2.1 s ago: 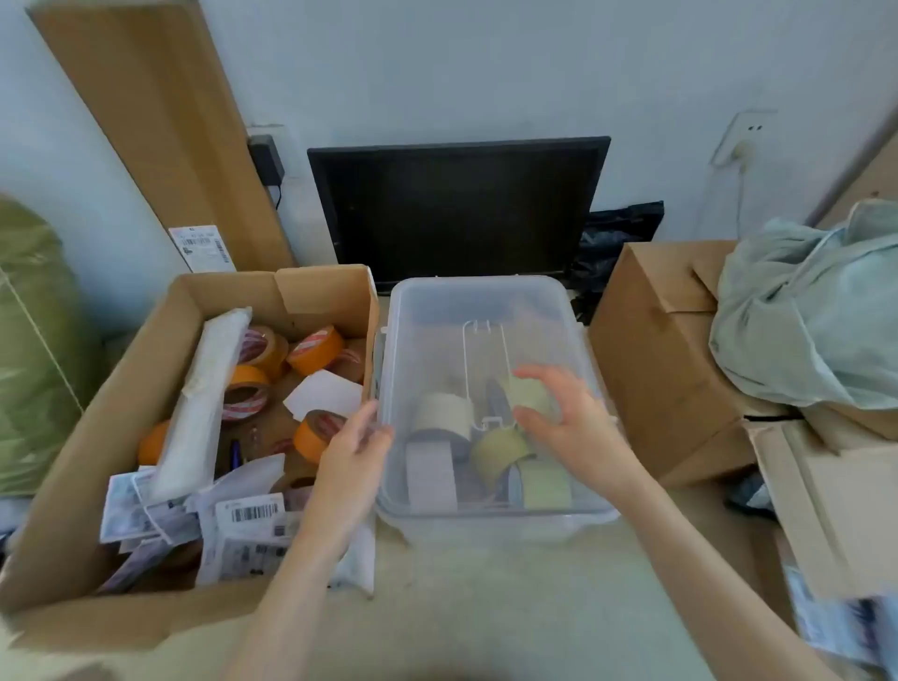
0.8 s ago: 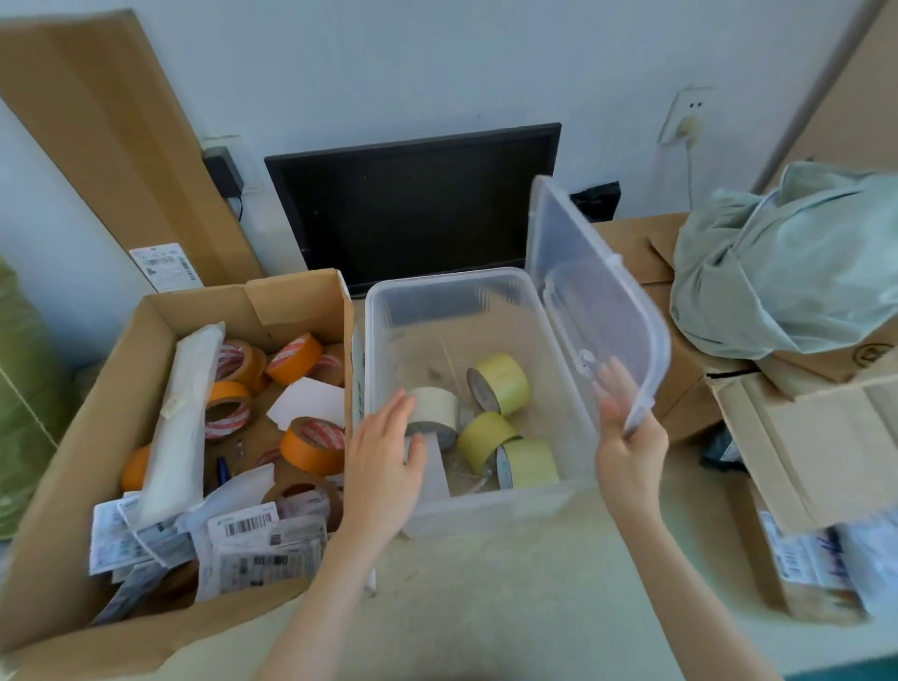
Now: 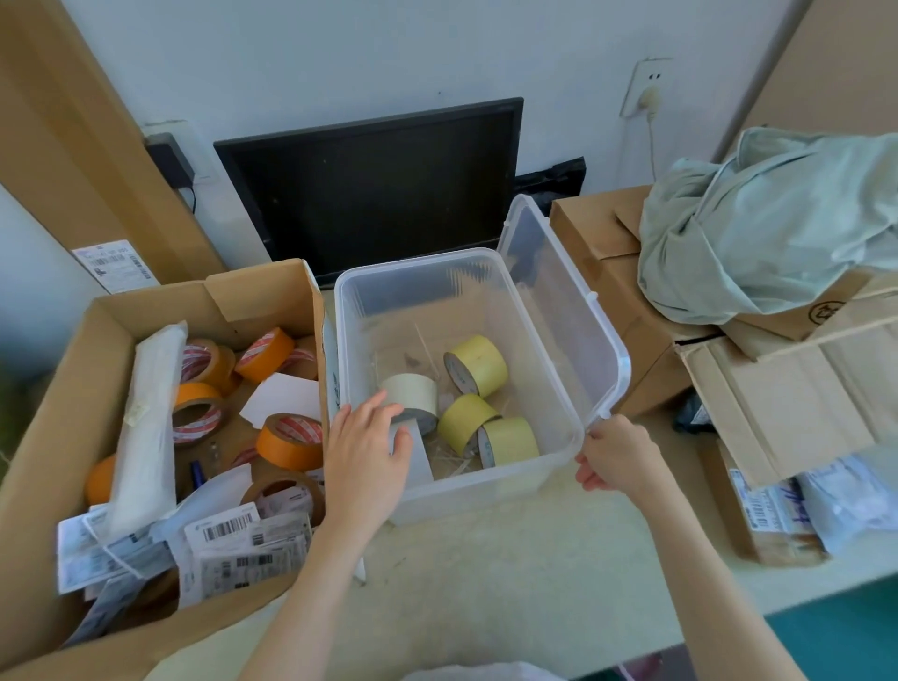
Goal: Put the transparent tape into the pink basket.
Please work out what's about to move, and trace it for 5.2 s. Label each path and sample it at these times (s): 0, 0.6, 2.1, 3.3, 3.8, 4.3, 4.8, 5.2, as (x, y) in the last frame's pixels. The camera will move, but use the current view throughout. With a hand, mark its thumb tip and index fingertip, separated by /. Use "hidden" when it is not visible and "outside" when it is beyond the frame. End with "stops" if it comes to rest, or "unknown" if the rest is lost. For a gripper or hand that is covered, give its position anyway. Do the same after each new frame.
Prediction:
clear plastic box lid: (564, 312) (599, 327) stops
cream transparent tape roll: (410, 402) (410, 402) (379, 309) (593, 442) (740, 636) outside (670, 678) (635, 631)
yellow tape roll: (467, 423) (467, 423) (460, 427) (697, 490) outside outside outside outside
left hand: (400, 419)/(400, 399) (393, 375)/(394, 344) (353, 311)/(342, 303) (608, 488)/(560, 426) outside/(748, 606) outside outside/(684, 668) (668, 668)/(647, 633)
right hand: (592, 442)/(580, 456) (503, 380)/(500, 388) (483, 419)/(448, 389) (681, 527)/(733, 510) outside outside outside outside

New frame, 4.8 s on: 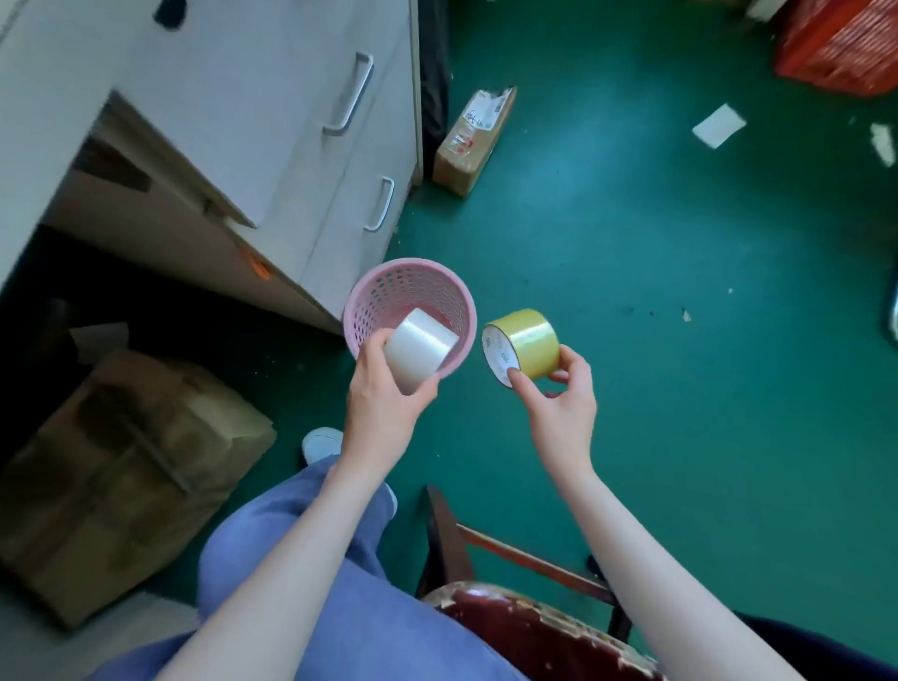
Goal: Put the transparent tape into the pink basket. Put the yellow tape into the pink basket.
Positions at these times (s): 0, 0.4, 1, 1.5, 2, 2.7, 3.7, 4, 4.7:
cream transparent tape roll: (420, 348) (391, 336) (422, 324) stops
yellow tape roll: (521, 347) (494, 349) (476, 343) (425, 346) (403, 354) stops
left hand: (435, 377)/(395, 334) (418, 339)/(383, 330) (379, 330)/(393, 323) (340, 323)/(354, 314) (350, 331)/(373, 322) unknown
right hand: (512, 369)/(546, 347) (487, 354)/(513, 346) (471, 340)/(494, 342) (440, 343)/(441, 332) (461, 332)/(450, 319) unknown

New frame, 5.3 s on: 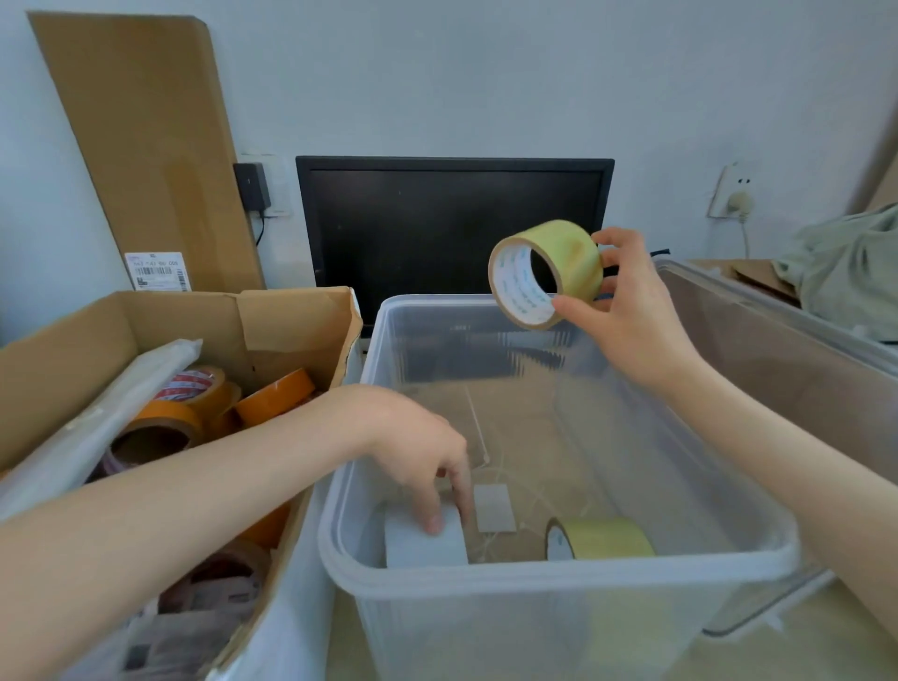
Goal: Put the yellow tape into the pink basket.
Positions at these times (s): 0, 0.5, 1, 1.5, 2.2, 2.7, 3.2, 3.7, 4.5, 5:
yellow tape roll: (546, 274) (538, 286) (578, 253) (656, 274) outside hidden outside outside outside outside
white translucent tape roll: (425, 548) (489, 463) (490, 330) (493, 274) outside outside outside outside outside outside
left hand: (448, 528)/(472, 527) (473, 445)/(479, 434) (458, 337)/(463, 323) (459, 287)/(456, 267) outside outside outside outside outside outside
right hand: (554, 296)/(589, 237) (549, 303)/(574, 246) (583, 280)/(616, 241) (671, 297)/(733, 253) outside unknown

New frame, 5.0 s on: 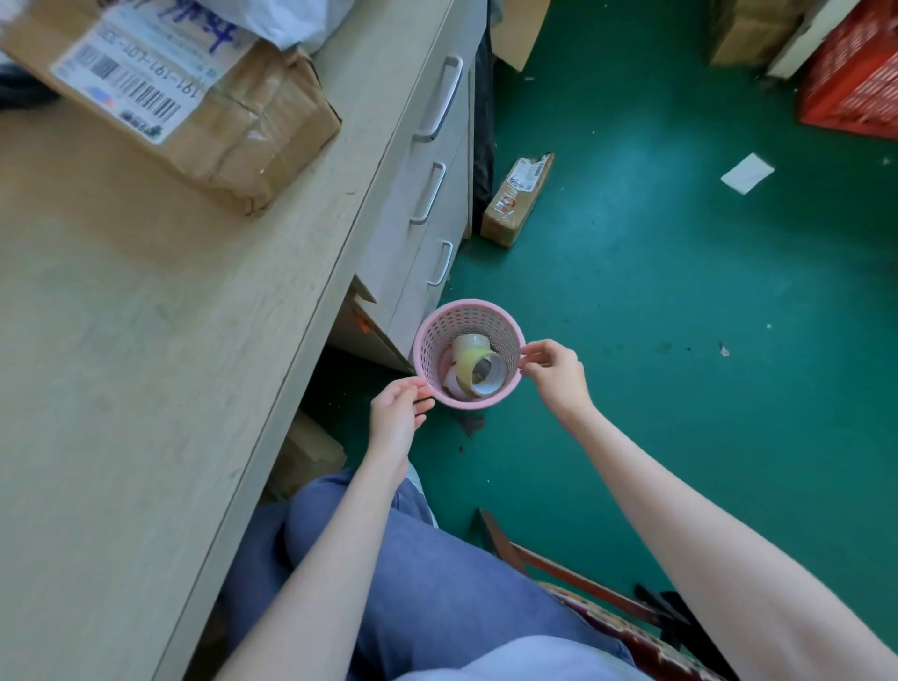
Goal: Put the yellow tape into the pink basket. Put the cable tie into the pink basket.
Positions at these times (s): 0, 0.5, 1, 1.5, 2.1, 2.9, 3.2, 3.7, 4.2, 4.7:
yellow tape roll: outside outside outside outside outside outside outside hidden hidden (30, 298)
left hand: (410, 391)/(429, 382) (409, 403)/(435, 392) (328, 453)/(366, 449) outside unknown
right hand: (529, 371)/(519, 357) (521, 377)/(509, 368) (432, 395)/(409, 401) outside unknown

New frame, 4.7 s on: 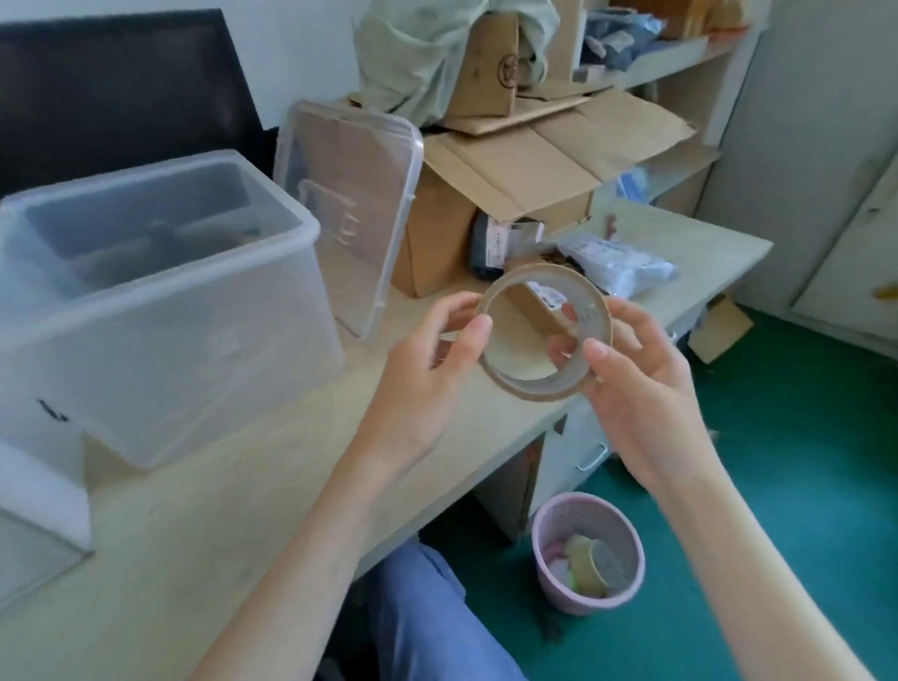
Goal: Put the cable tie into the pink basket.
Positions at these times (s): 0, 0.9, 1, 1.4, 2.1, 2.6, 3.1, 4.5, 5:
yellow tape roll: (543, 331) (588, 545) (584, 543) (565, 533) (565, 533) (565, 533) hidden hidden hidden
bunch of white cable ties: hidden hidden hidden hidden hidden hidden hidden (223, 334) (174, 238)
left hand: (488, 313)/(497, 297) (574, 520)/(574, 524) (562, 518)/(563, 519) (548, 502)/(557, 504) (556, 465)/(575, 483) (304, 385)/(338, 390) outside (33, 187)/(65, 189) (23, 180)/(54, 183)
right hand: (584, 343)/(578, 307) (616, 534)/(615, 536) (614, 531)/(613, 535) (616, 541)/(610, 544) (618, 481)/(619, 485) (415, 361)/(406, 367) (68, 164)/(51, 170) (234, 315)/(222, 314) (169, 212)/(168, 214)

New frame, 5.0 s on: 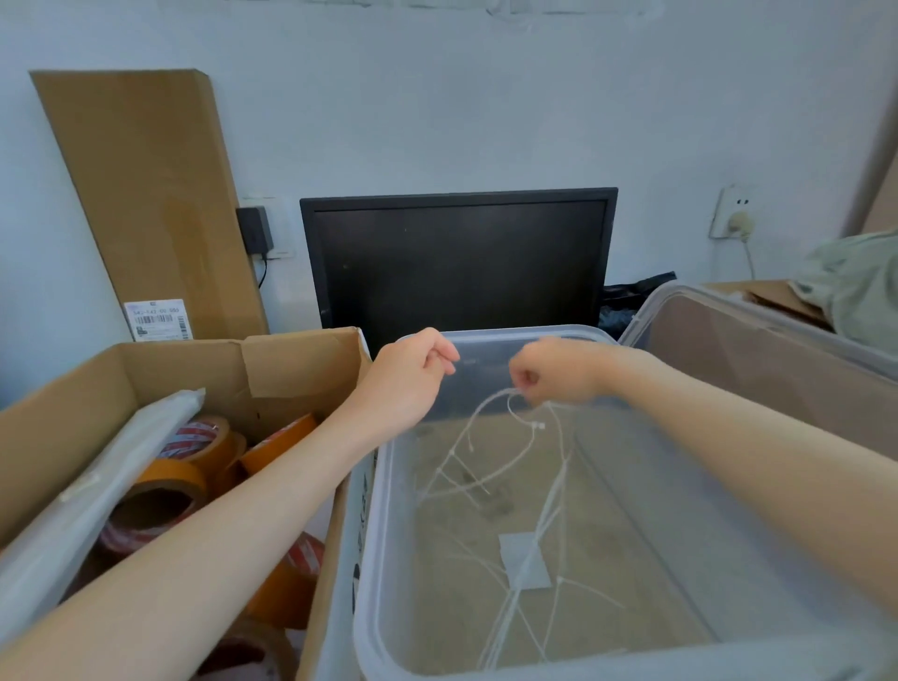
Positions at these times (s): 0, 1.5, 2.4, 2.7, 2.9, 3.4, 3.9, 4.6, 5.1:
bunch of white cable ties: (522, 421) (599, 266) (532, 334) (584, 304) (587, 313) (541, 325) (541, 325) (607, 289) (598, 298)
left hand: (435, 346)/(456, 352) (464, 281)/(463, 286) (532, 339)/(505, 340) (509, 338)/(515, 347) (490, 315)/(504, 314) (499, 319)/(512, 308) (421, 289)/(403, 294) (456, 309)/(470, 337) (511, 336)/(531, 357)
right hand: (527, 391)/(528, 395) (652, 263)/(638, 304) (539, 338)/(532, 339) (588, 295)/(603, 327) (590, 300)/(595, 344) (550, 330)/(576, 365) (553, 326)/(594, 365) (658, 269)/(676, 312) (590, 297)/(630, 312)

